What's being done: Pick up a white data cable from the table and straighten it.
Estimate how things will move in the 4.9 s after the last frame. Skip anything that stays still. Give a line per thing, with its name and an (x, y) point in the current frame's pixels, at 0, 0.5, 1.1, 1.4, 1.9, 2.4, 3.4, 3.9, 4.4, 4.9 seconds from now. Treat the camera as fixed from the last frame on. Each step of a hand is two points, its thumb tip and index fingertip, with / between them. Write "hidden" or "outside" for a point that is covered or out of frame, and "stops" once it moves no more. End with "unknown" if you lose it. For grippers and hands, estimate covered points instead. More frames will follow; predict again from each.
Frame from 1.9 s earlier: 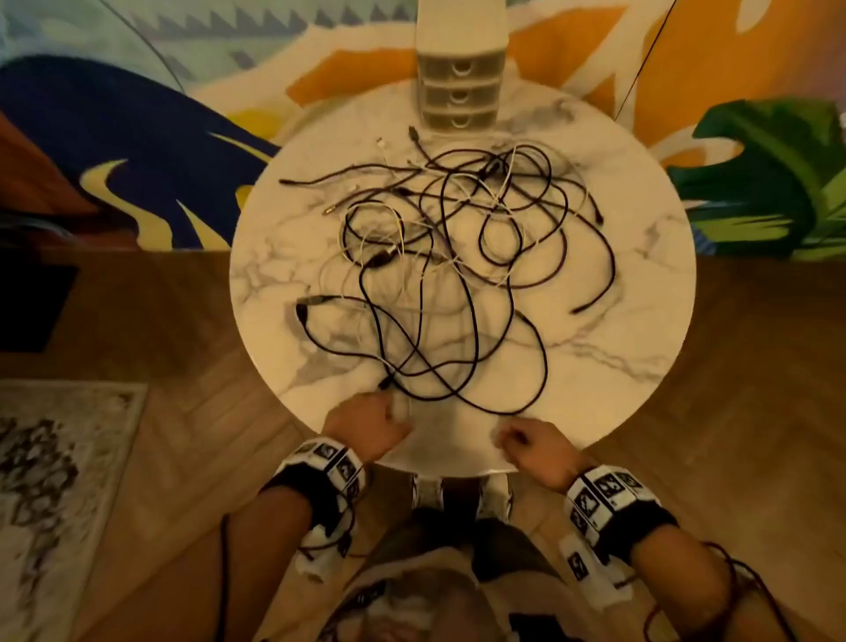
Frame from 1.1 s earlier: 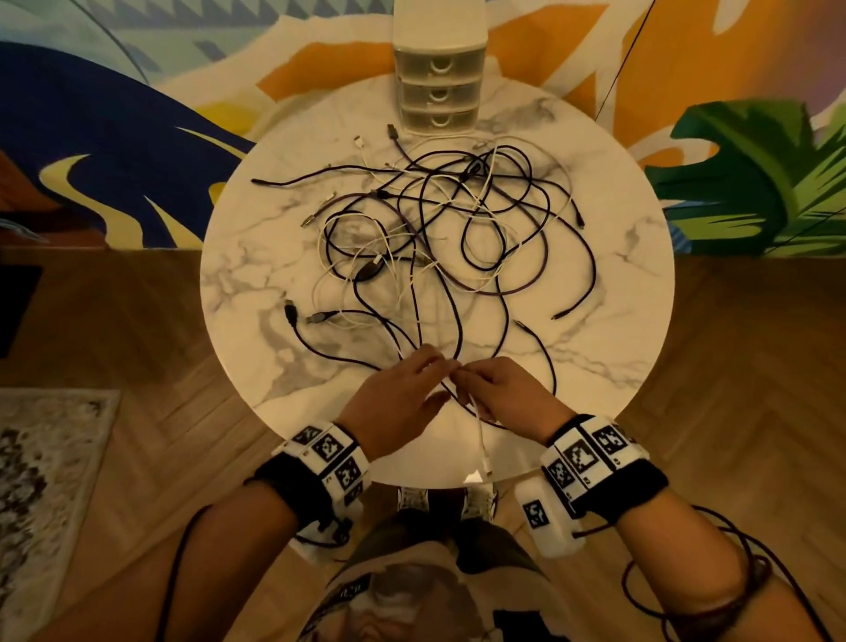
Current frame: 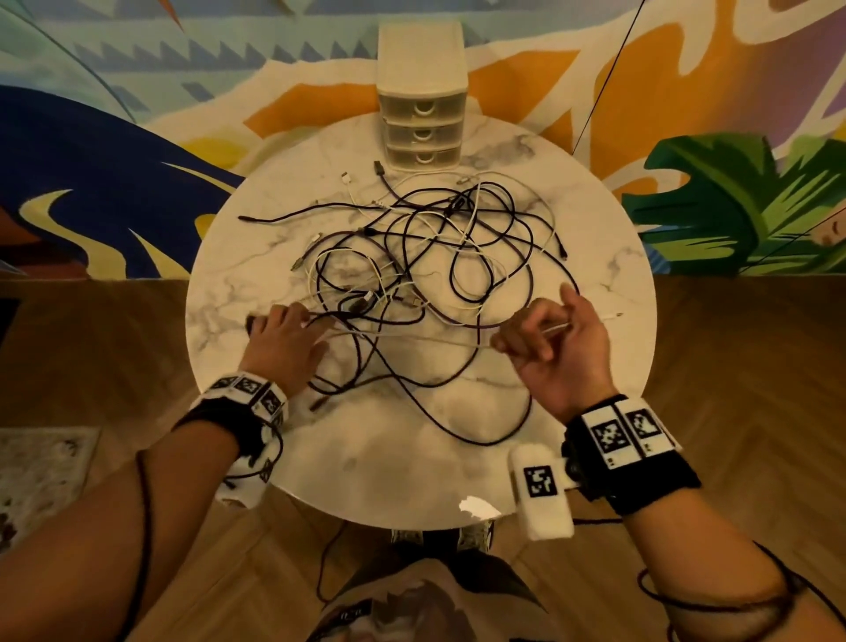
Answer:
white data cable: (436, 340) (493, 328) (516, 310) (525, 336) (473, 345) (444, 346) (440, 347) (523, 263) (444, 337) (500, 250)
tangle of black and white cables: (416, 271) (416, 271) (416, 271) (416, 271) (416, 271) (416, 271) (413, 273) (401, 286) (405, 285) (378, 289)
left hand: (328, 346)/(328, 328) (357, 303)/(347, 304) (536, 307)/(525, 311) (547, 336)/(550, 325) (352, 351)/(348, 363) (440, 361)/(446, 357) (439, 366)/(442, 365) (391, 331)/(396, 345) (428, 351)/(423, 367) (367, 303)/(370, 307)
right hand: (555, 287)/(532, 333) (584, 257)/(531, 273) (485, 339)/(472, 336) (473, 363)/(466, 375) (619, 262)/(603, 309) (437, 317)/(430, 367) (437, 326)/(427, 377) (625, 224)/(550, 261) (451, 318)/(438, 373) (580, 212)/(522, 242)

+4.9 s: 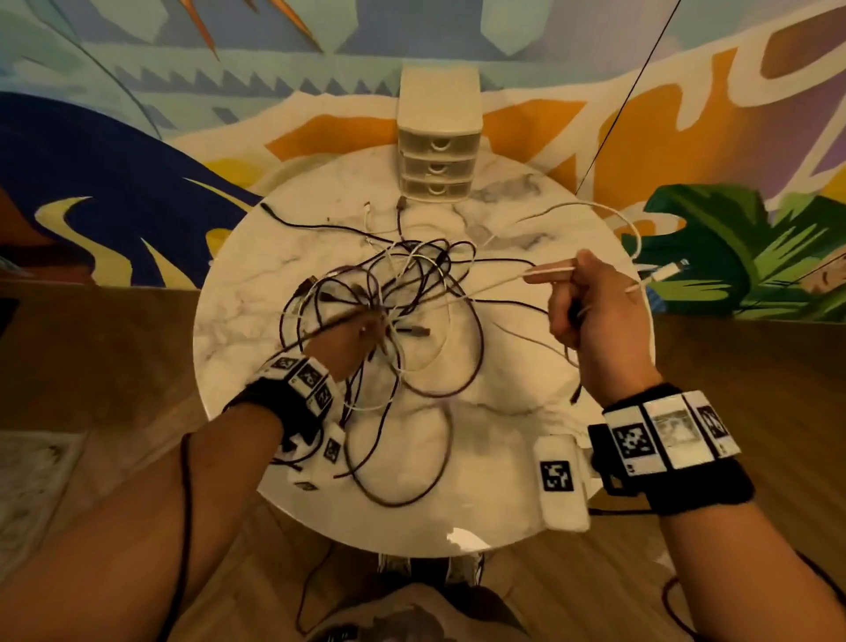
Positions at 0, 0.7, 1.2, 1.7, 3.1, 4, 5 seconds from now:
white data cable: (509, 281) (490, 330) (474, 343) (490, 311) (467, 332) (513, 271) (480, 364)
tangle of black and white cables: (390, 311) (392, 315) (403, 315) (395, 286) (401, 310) (408, 298) (409, 300)
left hand: (377, 324)/(380, 328) (442, 311)/(443, 319) (468, 364)/(470, 348) (439, 328)/(440, 323) (460, 338)/(459, 345) (449, 297)/(454, 311) (473, 361)/(477, 351)
right hand: (589, 250)/(535, 275) (539, 288)/(496, 312) (490, 314)/(481, 354) (539, 274)/(503, 325) (482, 309)/(459, 331) (507, 259)/(472, 254) (444, 311)/(443, 328)

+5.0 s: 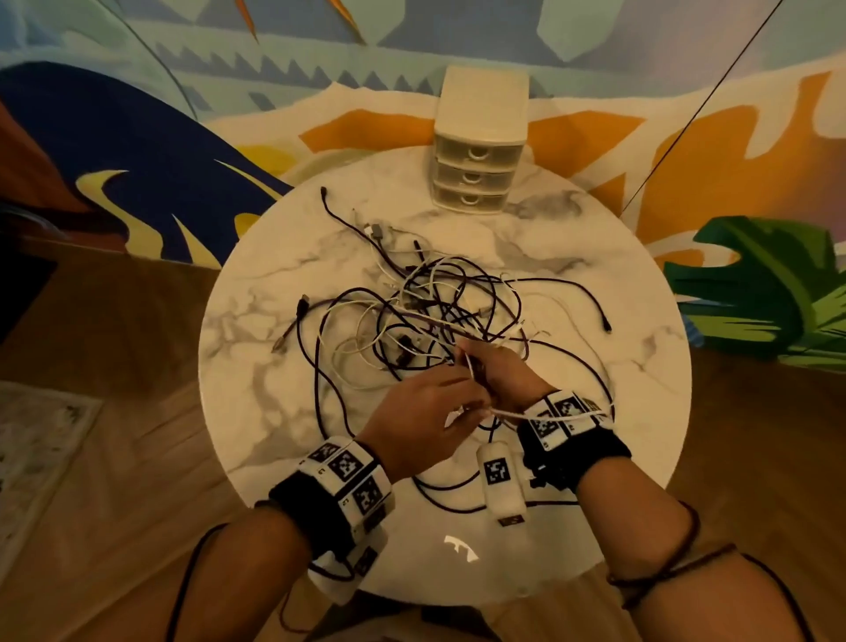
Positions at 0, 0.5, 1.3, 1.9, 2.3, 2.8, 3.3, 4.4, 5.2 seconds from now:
white data cable: (492, 408) (543, 376) (568, 352) (455, 296) (519, 236) (493, 331) (535, 354) (637, 481) (809, 457)
tangle of black and white cables: (423, 324) (442, 340) (443, 329) (457, 338) stops
left hand: (484, 407)/(490, 395) (444, 361)/(449, 343) (468, 318)/(459, 342) (417, 151)/(425, 195) (469, 204)/(458, 247) (477, 338)/(479, 350) (498, 151)/(511, 186) (519, 421)/(517, 390) outside/(830, 409)
right hand: (460, 340)/(456, 360) (511, 325)/(515, 339) (510, 279)/(512, 305) (501, 375)/(505, 370) (538, 298)/(520, 276) (506, 290)/(489, 321) (638, 342)/(620, 326) (738, 435)/(724, 479) outside

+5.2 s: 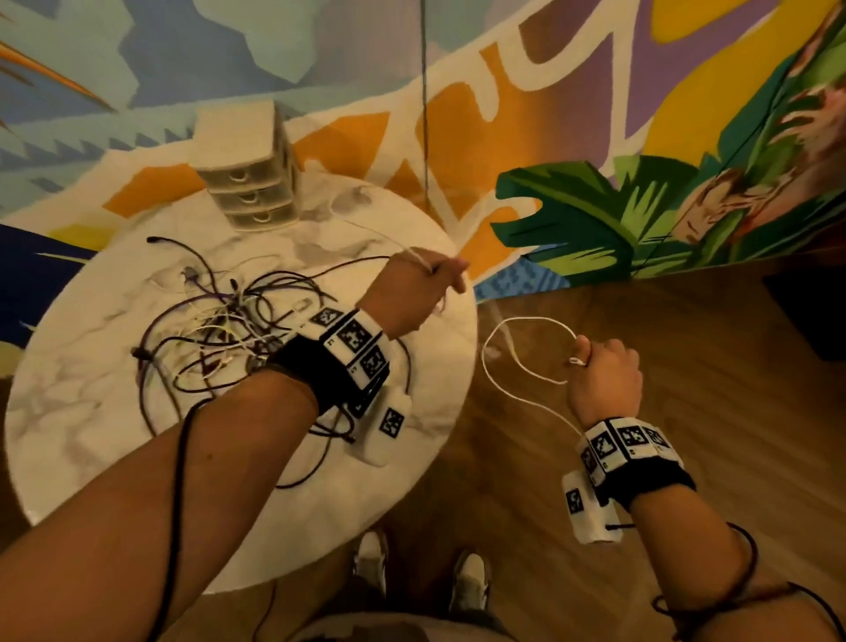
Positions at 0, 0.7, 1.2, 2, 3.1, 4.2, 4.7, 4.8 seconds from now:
white data cable: (496, 331) (628, 445) (626, 436) (652, 415) (701, 387) (651, 389) (657, 368) (670, 362)
left hand: (464, 254)/(462, 286) (552, 339)/(545, 355) (623, 367)/(618, 368) (679, 323)/(675, 333) (598, 282)/(605, 289) (680, 228)/(688, 232) (640, 407)/(643, 410) (675, 399)/(673, 411)
right hand: (584, 339)/(582, 357) (797, 420)/(759, 447) (738, 373)/(701, 403) (608, 442)/(614, 477) (646, 417)/(639, 444) (609, 464)/(613, 495) (695, 258)/(701, 295) (701, 242)/(707, 282)

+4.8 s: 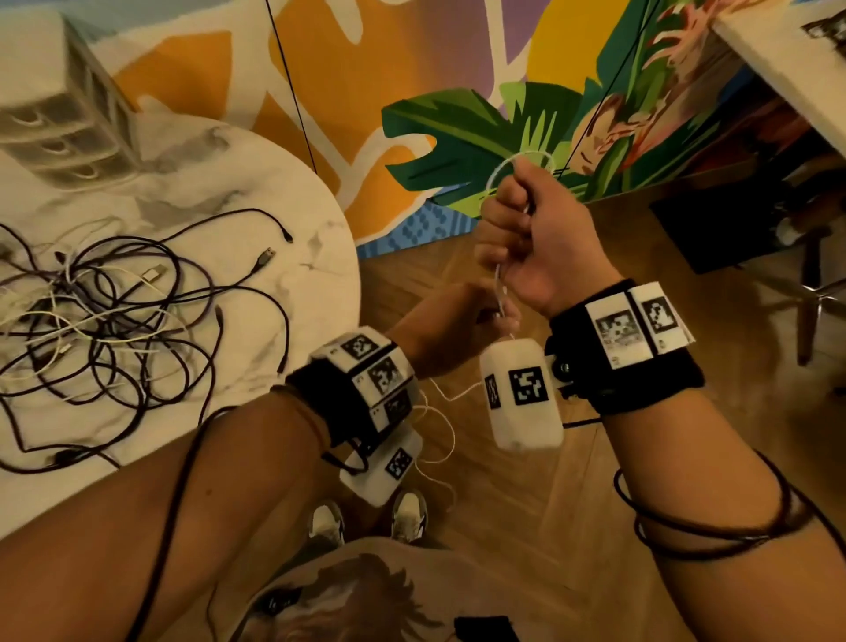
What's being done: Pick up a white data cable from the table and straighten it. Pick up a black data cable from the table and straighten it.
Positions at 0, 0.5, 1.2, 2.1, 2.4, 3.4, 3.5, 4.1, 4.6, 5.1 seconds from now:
white data cable: (500, 289) (482, 200) (526, 319) (408, 419) (373, 413) (275, 413) (277, 409) (245, 330) (298, 352) (187, 334)
black data cable: (254, 290) (254, 290) (254, 290) (254, 290) (263, 299) (212, 373) (228, 380) (222, 365) (228, 296) (186, 345)
left hand: (514, 324)/(511, 337) (485, 236)/(484, 237) (469, 256)/(480, 245) (403, 355)/(418, 338) (295, 350)/(277, 343) (233, 386)/(249, 382) (229, 395)/(234, 398) (216, 367)/(207, 379) (128, 327)/(139, 333) (168, 344)/(167, 351)
right hand: (516, 158)/(514, 199) (581, 115)/(561, 172) (533, 365)/(547, 366) (377, 372)/(379, 403) (360, 342)/(351, 389) (243, 334)/(229, 365) (258, 322)/(241, 352) (209, 327)/(228, 363) (286, 247)/(285, 281) (167, 329)/(177, 347)

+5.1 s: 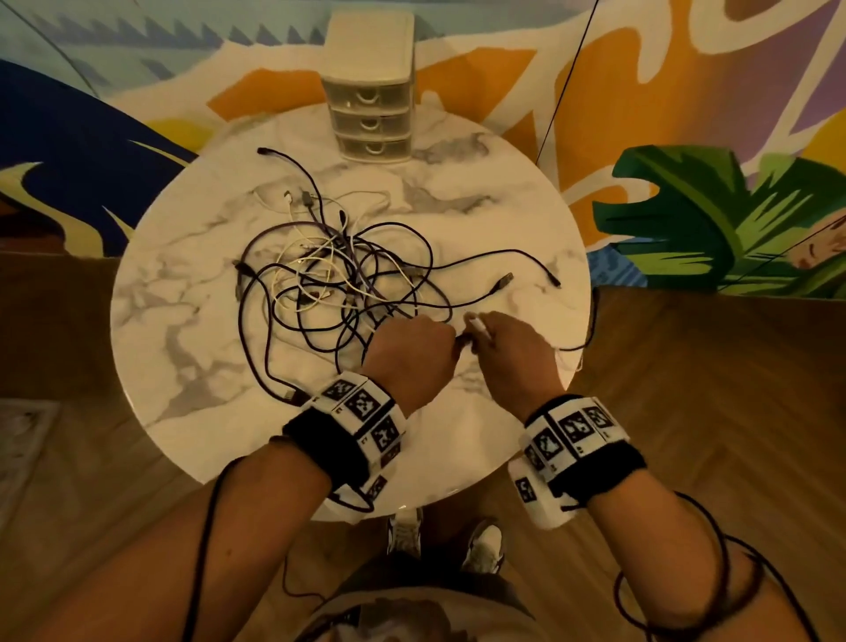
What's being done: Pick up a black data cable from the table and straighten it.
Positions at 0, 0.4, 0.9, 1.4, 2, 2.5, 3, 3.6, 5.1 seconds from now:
white data cable: (481, 331) (560, 293) (491, 302) (621, 275) (570, 367) (554, 396) (549, 431) (588, 418) (628, 503)
black data cable: (465, 338) (476, 291) (456, 323) (508, 278) (507, 341) (537, 386) (534, 312) (604, 378) (665, 421)
left hand: (462, 334)/(444, 336) (399, 284)/(399, 287) (438, 333)/(431, 335) (357, 301)/(356, 301) (431, 262)/(437, 266) (534, 307)/(519, 330) (551, 311)/(520, 328) (695, 285)/(672, 332) (748, 322)/(712, 326)
right hand: (469, 322)/(465, 339) (545, 280)/(538, 312) (475, 288)/(482, 312) (608, 254)/(587, 283) (568, 362)/(568, 381) (508, 326)/(485, 338) (505, 346)/(498, 348) (562, 370)/(582, 403) (635, 337)/(629, 315)

